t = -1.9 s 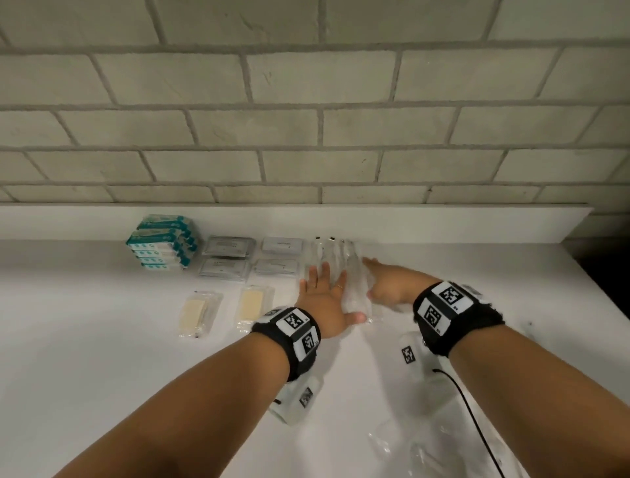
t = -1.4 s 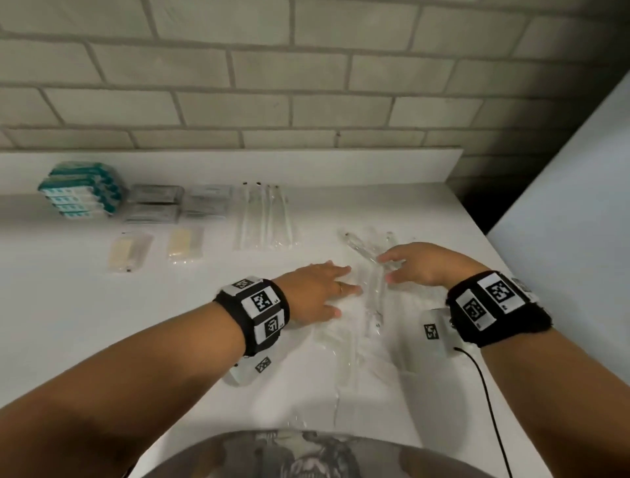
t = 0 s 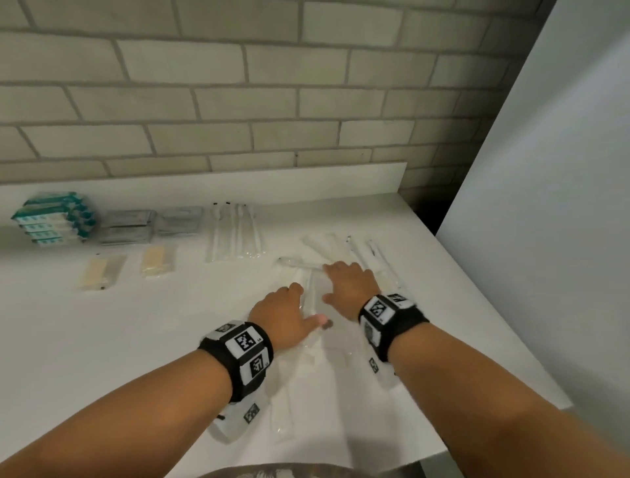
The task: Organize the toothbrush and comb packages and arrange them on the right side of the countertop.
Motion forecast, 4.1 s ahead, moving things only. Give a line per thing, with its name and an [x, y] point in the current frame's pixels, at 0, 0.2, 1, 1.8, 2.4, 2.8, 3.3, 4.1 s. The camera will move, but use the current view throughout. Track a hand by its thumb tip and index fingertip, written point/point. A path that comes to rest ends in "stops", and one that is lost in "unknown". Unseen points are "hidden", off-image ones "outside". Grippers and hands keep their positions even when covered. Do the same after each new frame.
wrapped toothbrush: [309, 293] [314, 287] [285, 266] [296, 224] [295, 223] [267, 218] stops
wrapped toothbrush: [307, 264] [324, 270] [316, 268] [311, 233] [317, 225] [280, 222] [282, 214] [277, 215]
wrapped toothbrush: [355, 251] [355, 251] [355, 251] [355, 251] [355, 251] hidden hidden [291, 216]
wrapped toothbrush: [382, 260] [382, 260] [382, 260] [382, 260] [382, 260] [382, 260] [310, 196] [296, 209]
left hand: [327, 317]/[301, 288] [312, 311]/[300, 288] [285, 282]/[267, 281] [291, 225]/[295, 209] [312, 262]/[300, 254] [291, 250]/[288, 231] [303, 259]/[298, 224] [290, 254]/[282, 227]
right hand: [325, 293]/[327, 267] [348, 272]/[343, 267] [342, 271]/[333, 273] [320, 243]/[319, 244] [339, 236]/[337, 235] [291, 231]/[292, 231] [310, 220]/[304, 212] [303, 229]/[300, 229]

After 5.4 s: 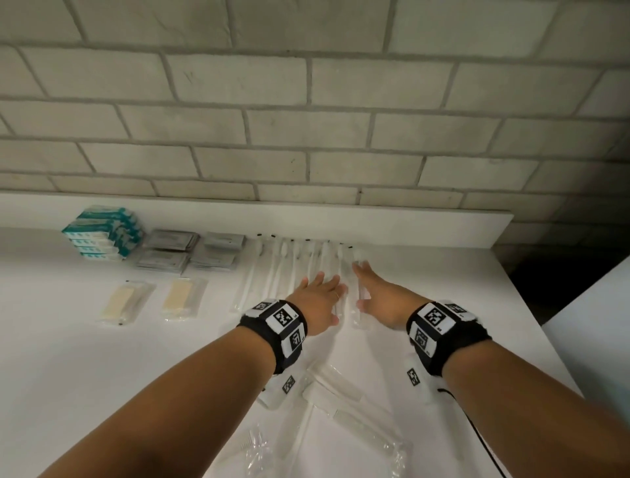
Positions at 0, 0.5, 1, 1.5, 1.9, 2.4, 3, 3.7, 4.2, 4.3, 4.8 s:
wrapped toothbrush: [354, 284] [352, 279] [348, 279] [348, 279] [350, 278] [350, 267] stops
wrapped white comb: [349, 392] [349, 392] [349, 392] [349, 392] [349, 392] [326, 455] [287, 475] outside outside outside outside
wrapped white comb: [354, 416] [354, 416] [354, 416] [354, 416] [354, 416] [340, 448] outside outside outside [374, 444] [389, 359]
left hand: [335, 316]/[344, 282] [338, 312]/[337, 274] [294, 284]/[268, 260] [299, 289]/[281, 257] [304, 295]/[301, 270] [305, 403]/[310, 367] [318, 406]/[313, 366] [223, 425]/[224, 388] outside/[176, 458] outside/[168, 471] [224, 437]/[200, 437]
right hand: [360, 305]/[353, 266] [348, 304]/[352, 265] [344, 307]/[352, 266] [348, 303]/[353, 264] [356, 310]/[366, 275] [356, 456]/[359, 407] outside outside [420, 470]/outside [426, 459]/outside [414, 398]/[421, 394]

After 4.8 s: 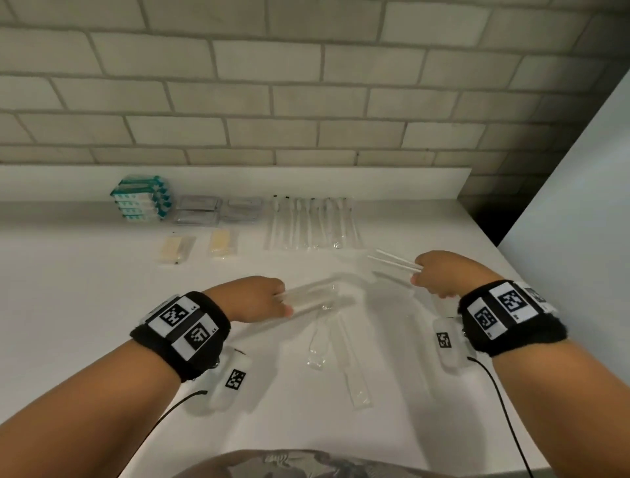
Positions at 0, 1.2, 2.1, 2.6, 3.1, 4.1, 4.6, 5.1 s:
wrapped white comb: [310, 294] [379, 249] [366, 241] [360, 234] [357, 224] [351, 228] [356, 225] [358, 227]
wrapped white comb: hidden [387, 244] [386, 259] [375, 249] [374, 246] [377, 248] [370, 244] [371, 245]
wrapped white comb: [394, 261] [407, 246] hidden hidden hidden hidden [434, 225] [428, 230]
left hand: [292, 307]/[275, 307] [394, 235]/[394, 236] [392, 255]/[383, 234] [380, 233]/[369, 218] [383, 232]/[367, 226] [372, 240]/[374, 229] [383, 245]/[385, 234] [381, 245]/[379, 229]
right hand: [415, 276]/[418, 277] [425, 234]/[417, 234] [405, 252]/[393, 232] [395, 243]/[385, 226] [398, 245]/[388, 229] [401, 244]/[393, 232] [397, 238]/[382, 227] [431, 237]/[435, 233]

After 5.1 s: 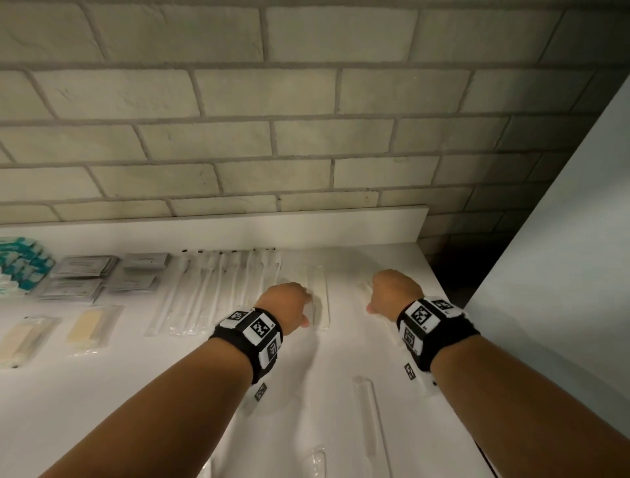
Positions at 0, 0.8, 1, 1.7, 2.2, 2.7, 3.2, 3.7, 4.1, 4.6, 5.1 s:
wrapped white comb: [319, 296] [321, 296] [318, 276] stops
wrapped white comb: [370, 294] [348, 302] [342, 298] [336, 276] stops
wrapped white comb: hidden hidden hidden [371, 295] [364, 295] [361, 296] [359, 293] [354, 278] stops
wrapped white comb: [372, 426] [372, 426] [372, 426] [372, 426] [372, 426] [372, 426] [372, 426] [372, 426] [379, 406] outside outside
wrapped white comb: outside outside outside outside outside outside outside outside outside [224, 387] [221, 431]
left hand: [307, 317]/[310, 291] [316, 310]/[313, 288] [326, 315]/[323, 290] [324, 312]/[319, 289] [351, 318]/[346, 292] [347, 310]/[344, 291] [345, 308]/[344, 285] [334, 430]/[292, 432] outside/[329, 460] [204, 421]/[186, 399] [214, 450]/[193, 408]
right hand: [373, 303]/[381, 296] [360, 327]/[340, 294] [348, 315]/[336, 282] [379, 291]/[370, 299] [359, 308]/[361, 280] [363, 302]/[356, 270] [360, 301]/[358, 264] [361, 409]/[369, 366] [377, 459]/[384, 412] outside outside

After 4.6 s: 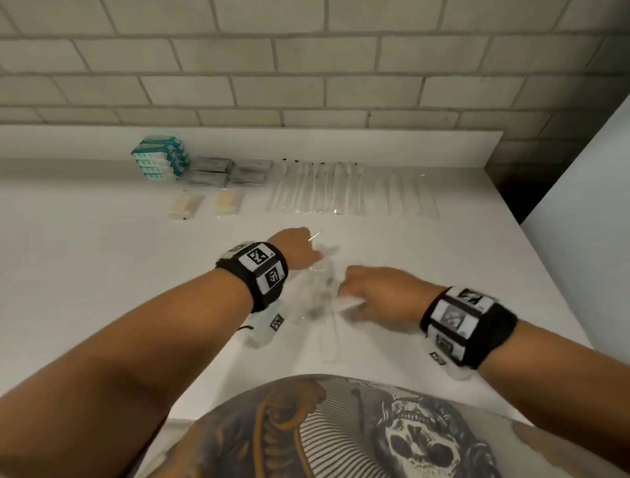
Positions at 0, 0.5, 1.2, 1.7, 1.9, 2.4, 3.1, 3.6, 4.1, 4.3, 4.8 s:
wrapped white comb: [346, 304] [349, 317] [440, 219] [461, 200] [450, 197] [459, 178] [459, 178] hidden hidden hidden hidden
wrapped white comb: hidden hidden [426, 201] [436, 253] [436, 253] [436, 249] [472, 194] [492, 168] stops
wrapped white comb: hidden hidden [462, 302] [462, 302] [462, 302] [462, 302] [462, 302] [462, 302] [430, 245] [463, 259] [480, 200]
wrapped white comb: [317, 258] [308, 284] [405, 291] [465, 295] stops
left hand: [324, 251]/[308, 242] [327, 274]/[307, 254] [441, 210]/[438, 213] [442, 201]/[439, 194] [433, 200]/[438, 197] [423, 202]/[432, 201] [455, 210]/[448, 195] [454, 209]/[445, 197] [440, 205]/[441, 200] [440, 201]/[440, 202] [441, 199]/[446, 197]
right hand: [352, 310]/[337, 300] [353, 332]/[348, 311] [436, 242]/[440, 239] [462, 210]/[466, 209] [452, 206]/[460, 206] [455, 249]/[444, 238] [469, 213]/[473, 214] [448, 244]/[463, 238] [450, 244]/[436, 230] [467, 235]/[450, 225] [491, 216]/[484, 203]

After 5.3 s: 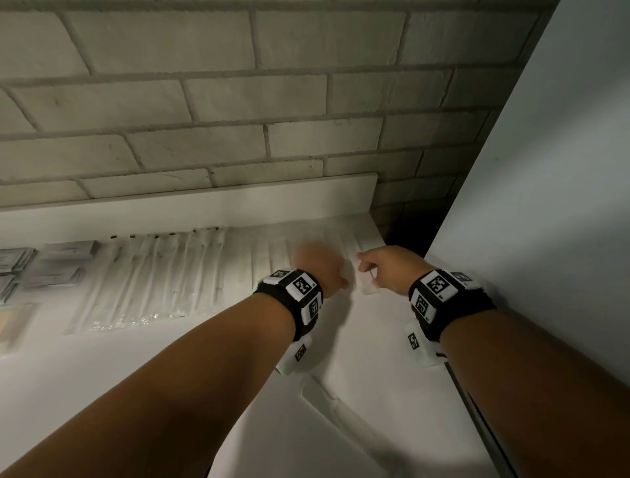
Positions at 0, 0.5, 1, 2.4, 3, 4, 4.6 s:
wrapped white comb: [345, 422] [350, 429] [321, 344] [379, 261] [380, 263] [365, 237] [365, 237]
left hand: [348, 279]/[339, 259] [335, 272]/[337, 268] [334, 271]/[334, 264] [369, 276]/[357, 260] [366, 267]/[361, 246] [329, 277]/[321, 258] [332, 282]/[325, 262]
right hand: [377, 279]/[361, 268] [322, 416]/[328, 377] [325, 340]/[324, 332] [385, 265]/[376, 248] [385, 259]/[373, 239] [349, 280]/[340, 267] [347, 279]/[337, 265]

